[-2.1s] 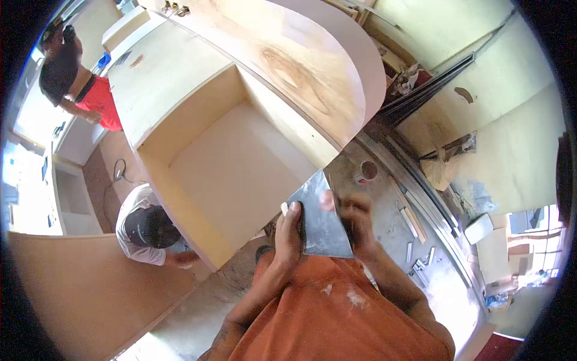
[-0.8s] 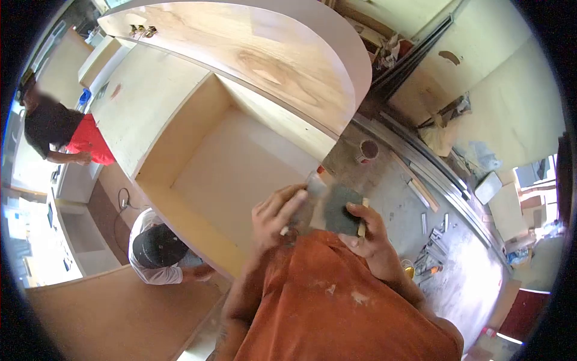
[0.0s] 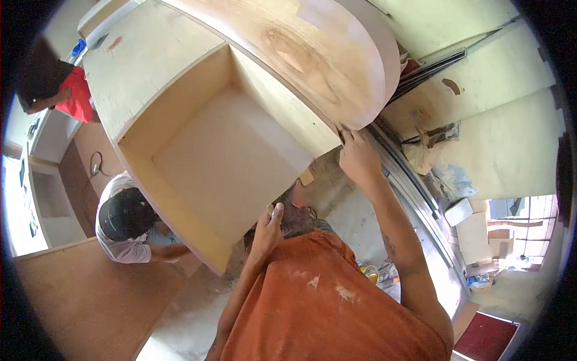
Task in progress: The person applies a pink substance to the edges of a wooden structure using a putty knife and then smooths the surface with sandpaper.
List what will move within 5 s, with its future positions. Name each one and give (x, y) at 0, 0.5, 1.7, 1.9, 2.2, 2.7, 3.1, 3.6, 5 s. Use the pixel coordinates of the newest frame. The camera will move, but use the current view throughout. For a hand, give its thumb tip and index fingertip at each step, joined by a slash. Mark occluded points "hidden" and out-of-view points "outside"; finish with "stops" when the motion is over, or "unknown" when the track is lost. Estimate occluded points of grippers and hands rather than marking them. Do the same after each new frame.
metal putty scraper blade: (293, 212) (273, 216) (256, 218) (254, 221) (251, 222) (252, 224) (246, 225) (241, 202) (284, 221)
dark metal putty scraper blade: (342, 134) (326, 130) (301, 115) (301, 101) (293, 96) (279, 82) (267, 80) (238, 104) (298, 118)
left hand: (279, 204)/(279, 220) (258, 209)/(267, 214) (240, 212)/(247, 214) (236, 214)/(242, 218) (233, 216)/(244, 218) (234, 220)/(246, 218) (231, 224)/(239, 221) (222, 202)/(233, 192) (265, 216)/(274, 213)
right hand: (345, 148)/(345, 132) (332, 144)/(335, 134) (284, 113)/(290, 100) (278, 102)/(284, 90) (271, 96)/(277, 86) (252, 84)/(263, 73) (237, 83)/(253, 70) (243, 129)/(235, 111) (317, 118)/(305, 106)

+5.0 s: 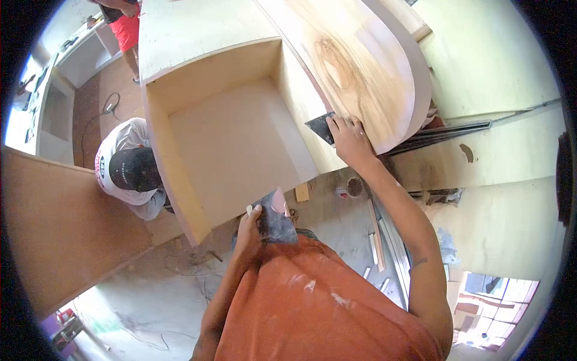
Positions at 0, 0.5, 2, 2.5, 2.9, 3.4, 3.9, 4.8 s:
metal putty scraper blade: (275, 219) (289, 221) (303, 228) (279, 223) (271, 220) (272, 218) (267, 217) (263, 214)
dark metal putty scraper blade: (322, 127) (344, 166) (362, 177) (354, 150) (355, 149) (356, 147) (346, 128) (335, 103)
left hand: (258, 208)/(268, 208) (275, 207)/(283, 208) (286, 211)/(294, 211) (260, 209)/(267, 209) (252, 207)/(260, 206) (254, 205)/(264, 204) (248, 206)/(257, 205) (244, 205)/(252, 204)
right hand: (340, 134)/(332, 118) (360, 175)/(355, 157) (360, 183)/(366, 177) (355, 158)/(361, 156) (355, 155)/(361, 153) (356, 154)/(362, 153) (346, 136)/(354, 136) (335, 108)/(342, 108)

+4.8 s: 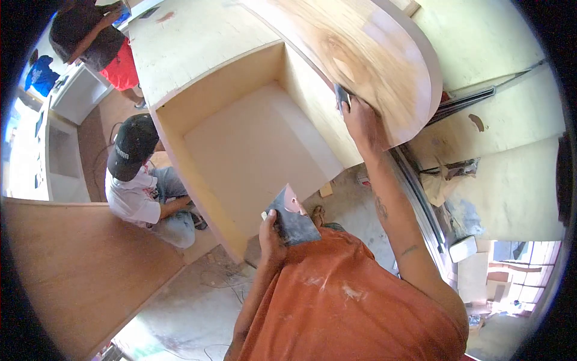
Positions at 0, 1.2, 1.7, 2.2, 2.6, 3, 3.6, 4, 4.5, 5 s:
metal putty scraper blade: (292, 218) (304, 126) (314, 181) (280, 190) (278, 180) (305, 207) (301, 229) (305, 233) (310, 234) (318, 238)
dark metal putty scraper blade: (343, 97) (321, 112) (312, 89) (286, 125) (305, 182) (313, 78) (310, 54) (327, 72) (347, 97) (366, 119)
left hand: (272, 212)/(280, 209) (283, 123)/(293, 117) (286, 174)/(300, 169) (261, 188)/(275, 178) (254, 178)/(269, 165) (272, 199)/(285, 190) (279, 223)/(287, 216) (285, 226)/(293, 221) (290, 226)/(297, 222) (299, 230)/(304, 227)
right hand: (344, 103)/(351, 102) (332, 119)/(323, 108) (317, 109)/(310, 101) (302, 133)/(294, 123) (320, 200)/(307, 184) (330, 89)/(319, 76) (321, 55)/(321, 52) (334, 65)/(332, 55) (358, 97)/(359, 94) (379, 125)/(378, 121)

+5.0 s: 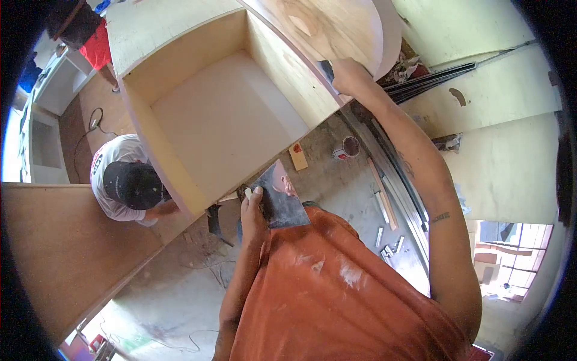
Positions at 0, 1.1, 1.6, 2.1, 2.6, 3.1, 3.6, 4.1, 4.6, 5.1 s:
metal putty scraper blade: (279, 198) (391, 190) (369, 180) (307, 186) (276, 193) (282, 190) (277, 195) (284, 194) (284, 195) (285, 178)
dark metal putty scraper blade: (328, 73) (414, 166) (413, 198) (303, 38) (303, 39) (307, 51) (314, 60) (320, 75) (330, 91) (292, 77)
left hand: (257, 188)/(264, 186) (374, 176)/(380, 170) (344, 178)/(353, 172) (272, 189)/(282, 179) (250, 200)/(258, 191) (265, 199)/(261, 196) (256, 202)/(258, 193) (258, 202)/(266, 192) (258, 205)/(266, 194) (257, 185)/(270, 170)
right hand: (342, 78)/(342, 75) (415, 183)/(415, 180) (411, 203)/(414, 188) (314, 30)/(307, 28) (305, 34)/(305, 33) (308, 46)/(308, 44) (316, 53)/(317, 51) (324, 70)/(324, 66) (336, 91)/(333, 82) (321, 79)/(294, 82)

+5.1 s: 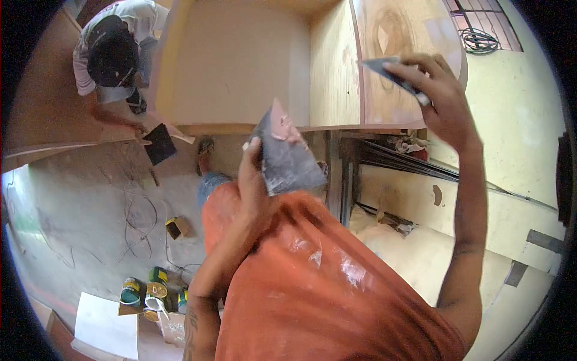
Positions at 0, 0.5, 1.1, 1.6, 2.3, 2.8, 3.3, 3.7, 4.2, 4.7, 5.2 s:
metal putty scraper blade: (286, 153) (323, 141) (282, 154) (296, 136) (342, 89) (322, 105) (347, 121) (347, 122) (321, 96) (346, 90) (275, 78)
dark metal putty scraper blade: (390, 74) (387, 62) (372, 104) (411, 83) (392, 125) (406, 166) (387, 105) (356, 85) (423, 142) (428, 122) (373, 18)
left hand: (255, 139)/(275, 134) (281, 123)/(299, 115) (247, 137)/(266, 128) (262, 116)/(286, 113) (317, 94)/(315, 92) (313, 74)/(322, 81) (338, 79)/(333, 80) (336, 86)/(331, 88) (291, 107)/(284, 102) (324, 113)/(353, 96) (241, 67)/(253, 72)
right hand: (409, 98)/(391, 80) (395, 78)/(386, 64) (376, 101)/(377, 98) (412, 116)/(407, 83) (408, 135)/(396, 132) (398, 166)/(435, 157) (376, 109)/(390, 95) (370, 102)/(357, 104) (419, 158)/(417, 148) (441, 134)/(421, 115) (375, 20)/(375, 31)

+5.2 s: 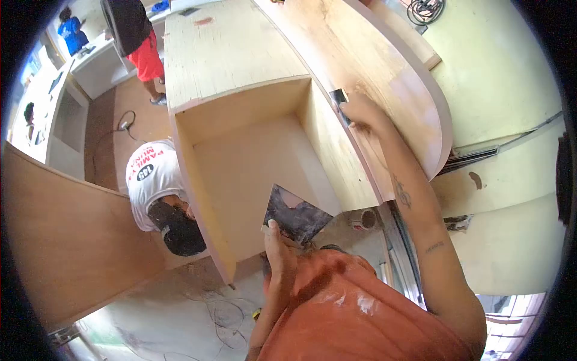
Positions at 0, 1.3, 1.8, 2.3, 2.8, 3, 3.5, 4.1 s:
metal putty scraper blade: (296, 215) (284, 211) (276, 216) (268, 218) (267, 215) (268, 213) (272, 213) (282, 198)
dark metal putty scraper blade: (341, 105) (316, 84) hidden hidden hidden hidden hidden (308, 68)
left hand: (268, 222)/(278, 216) (265, 216)/(277, 213) (258, 221)/(269, 224) (249, 223)/(261, 230) (250, 220)/(263, 223) (251, 219)/(263, 225) (253, 219)/(266, 228) (256, 203)/(267, 197)
right hand: (343, 108)/(349, 114) (322, 89)/(327, 94) (310, 86)/(314, 92) (307, 82)/(309, 87) (305, 77)/(307, 82) (304, 76)/(307, 81) (302, 73)/(305, 78) (304, 66)/(311, 71)

